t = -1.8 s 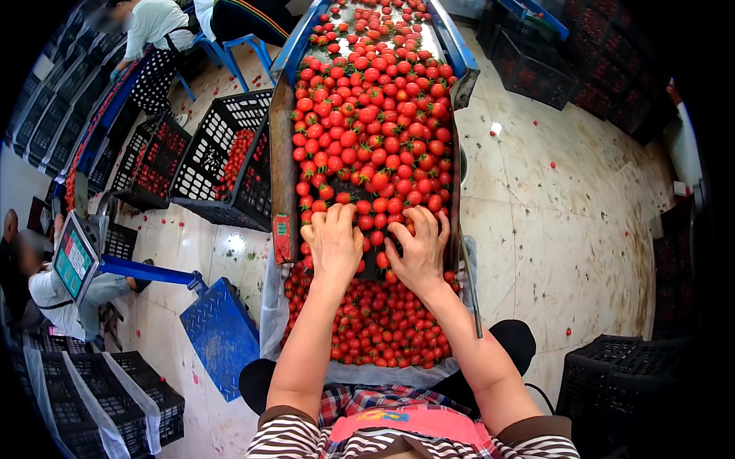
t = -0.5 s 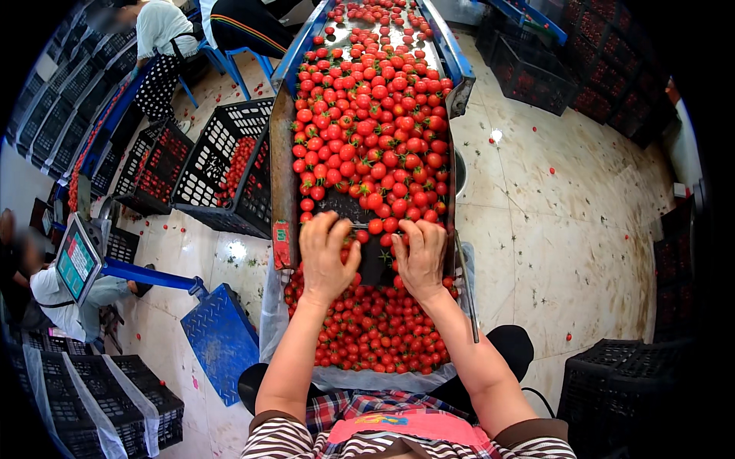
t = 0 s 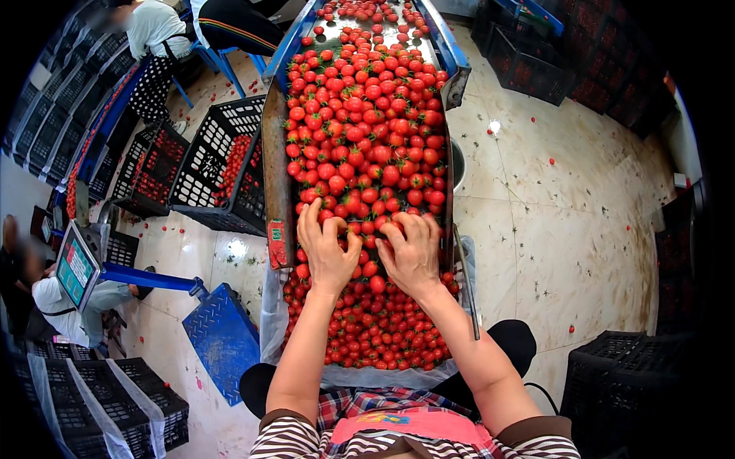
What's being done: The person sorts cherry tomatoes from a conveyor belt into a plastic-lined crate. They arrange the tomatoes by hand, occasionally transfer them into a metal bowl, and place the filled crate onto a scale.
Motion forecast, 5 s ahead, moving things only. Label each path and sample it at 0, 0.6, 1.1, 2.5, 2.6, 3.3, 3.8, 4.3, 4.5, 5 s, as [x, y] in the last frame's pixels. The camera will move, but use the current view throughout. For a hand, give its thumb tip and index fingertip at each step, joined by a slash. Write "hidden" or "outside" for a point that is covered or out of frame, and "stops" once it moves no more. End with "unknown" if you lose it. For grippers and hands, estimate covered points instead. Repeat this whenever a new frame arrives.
left hand: [348, 231]/[340, 220] [361, 248]/[348, 234] [382, 230]/[380, 218] [343, 234]/[326, 221] [345, 220]/[323, 200] [361, 220]/[344, 180] [366, 214]/[360, 191] [391, 201]/[389, 192] [389, 203]/[385, 196] [410, 195]/[403, 193]
right hand: [380, 243]/[385, 226] [378, 252]/[382, 234] [392, 232]/[400, 203] [386, 236]/[398, 221] [386, 237]/[399, 211] [379, 241]/[398, 215] [381, 240]/[394, 216] [375, 246]/[385, 223] [375, 246]/[385, 222] [371, 251]/[382, 220]

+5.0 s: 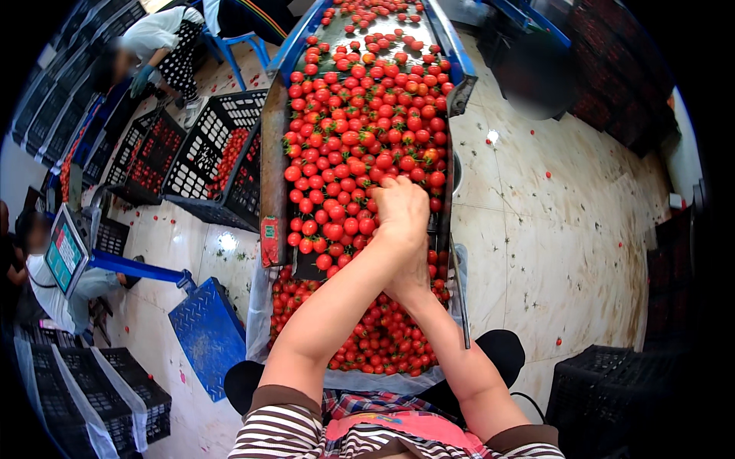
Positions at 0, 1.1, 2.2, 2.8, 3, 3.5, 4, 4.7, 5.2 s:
red cherry tomato: hidden hidden hidden hidden [381, 195] [377, 205] [304, 171] [190, 125] hidden
red cherry tomato: hidden hidden hidden [427, 195] [427, 195] [427, 195] [431, 197] [214, 114] hidden
left hand: [407, 198]/[400, 196] [313, 239]/[301, 217] [376, 227]/[378, 200] [384, 208]/[381, 188] [388, 214]/[384, 193] [383, 217]/[371, 201] [429, 208]/[427, 187] [234, 131]/[188, 127] [318, 223]/[297, 197]
right hand: [364, 253]/[378, 222] [387, 236]/[393, 223] [378, 234]/[394, 214] [378, 244]/[393, 225] [380, 243]/[395, 227] [378, 243]/[392, 225] [375, 248]/[390, 219] [370, 248]/[379, 235] [378, 243]/[393, 217]

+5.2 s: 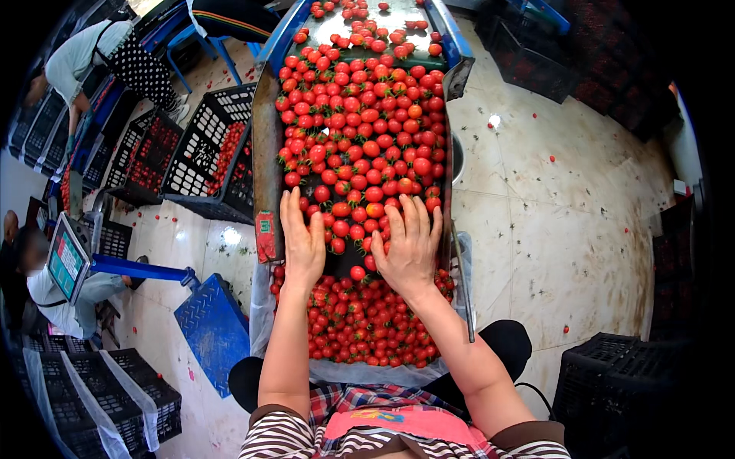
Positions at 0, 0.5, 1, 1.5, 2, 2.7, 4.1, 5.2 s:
metal gate lever: [465, 288] [465, 288] [465, 288] [465, 288] [465, 288] [462, 301] [462, 190] [462, 190]
plastic-lined crate of tomatoes: [361, 314] [361, 314] [361, 314] [361, 314] [361, 314] [361, 314] [360, 297] [367, 301]
red cherry tomato: hidden hidden hidden [351, 264] [193, 130] hidden hidden hidden
left hand: [316, 215]/[294, 190] [308, 244]/[312, 222] [384, 254]/[382, 229] [364, 273]/[351, 256] [345, 179]/[318, 156] [351, 310]/[351, 296] [437, 320]/[437, 298] [309, 281]/[322, 262]
right hand: [379, 234]/[393, 206] [386, 223]/[399, 201] [401, 215]/[401, 204] [398, 218]/[400, 203] [381, 222]/[397, 197] [464, 295]/[479, 276] [460, 278]/[476, 257] [460, 283]/[480, 262]

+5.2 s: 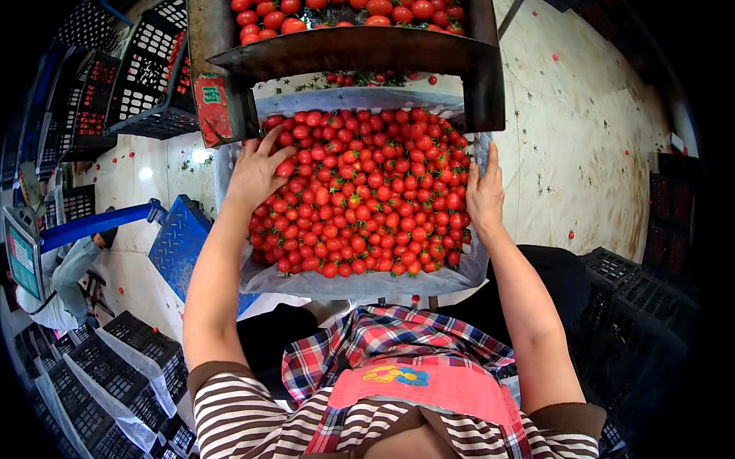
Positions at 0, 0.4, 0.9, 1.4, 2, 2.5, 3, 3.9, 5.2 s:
plastic-lined crate of tomatoes: [359, 192] [352, 191] [354, 194] [352, 193] [353, 191] [356, 192] [358, 194] [357, 206] [357, 206]
left hand: [286, 176]/[299, 150] [295, 238]/[292, 216] [392, 207]/[398, 192] [240, 185]/[251, 186] [438, 180]/[439, 148] [376, 247]/[377, 233] [301, 237]/[275, 200] [419, 256]/[435, 235] [340, 48]/[296, 9]
right hand: [471, 166]/[493, 143] [468, 164]/[490, 141] [469, 163]/[489, 139] [466, 164]/[489, 141] [465, 166]/[488, 143] [465, 162]/[488, 142] [464, 160]/[487, 139] [497, 79]/[526, 71] [376, 96]/[394, 55]

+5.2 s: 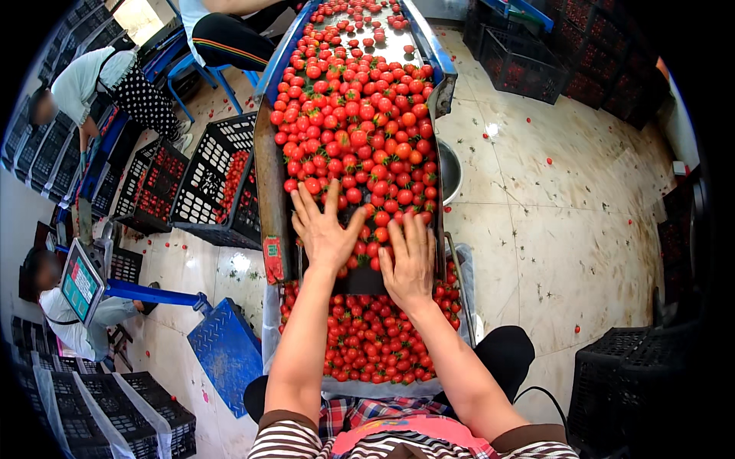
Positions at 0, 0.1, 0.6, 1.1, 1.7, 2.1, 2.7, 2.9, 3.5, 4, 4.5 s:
red cherry tomato: hidden hidden hidden hidden hidden hidden [292, 163] [291, 165] [206, 137] hidden hidden
left hand: [361, 212]/[331, 179] [366, 227]/[351, 202] [395, 202]/[378, 162] [327, 223]/[310, 213] [373, 250]/[370, 235] [342, 193]/[314, 170] [308, 180]/[304, 170] [306, 183]/[303, 175] [394, 177]/[378, 133] [371, 251]/[369, 239] [405, 218]/[411, 195]
right hand: [384, 250]/[396, 220] [385, 253]/[395, 227] [378, 253]/[408, 213] [384, 254]/[400, 228] [386, 256]/[395, 234] [384, 253]/[399, 221] [382, 258]/[390, 239] [382, 258]/[390, 240] [385, 256]/[401, 228] [378, 257]/[387, 243] [380, 262]/[386, 247]

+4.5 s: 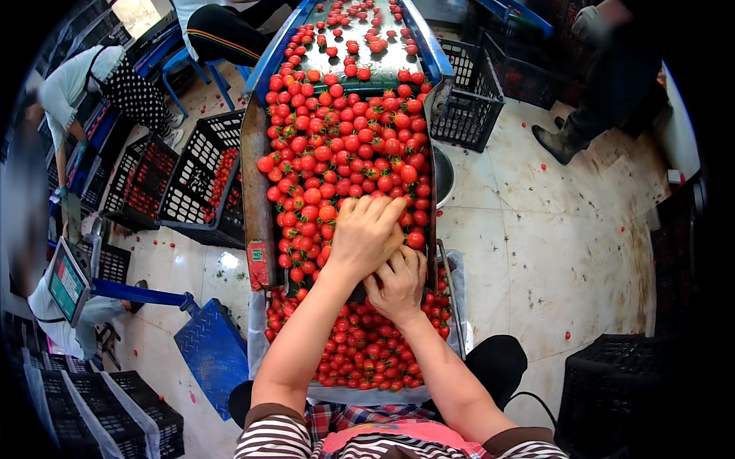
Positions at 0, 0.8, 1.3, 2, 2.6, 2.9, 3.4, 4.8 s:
red cherry tomato: hidden [317, 219] [336, 217] hidden hidden hidden hidden hidden
red cherry tomato: hidden hidden hidden hidden hidden [310, 174] [309, 178] [168, 105]
left hand: [393, 224]/[400, 201] [330, 226]/[321, 221] [338, 225]/[335, 205] [372, 208]/[365, 179] [327, 196]/[316, 179] [317, 180]/[306, 179] [318, 184]/[304, 175] [204, 135]/[189, 120]
right hand: [367, 269]/[374, 254] [368, 273]/[376, 254] [367, 265]/[371, 257] [376, 265]/[389, 244] [372, 272]/[381, 246] [375, 267]/[383, 246] [374, 264]/[380, 247] [370, 262]/[376, 247]

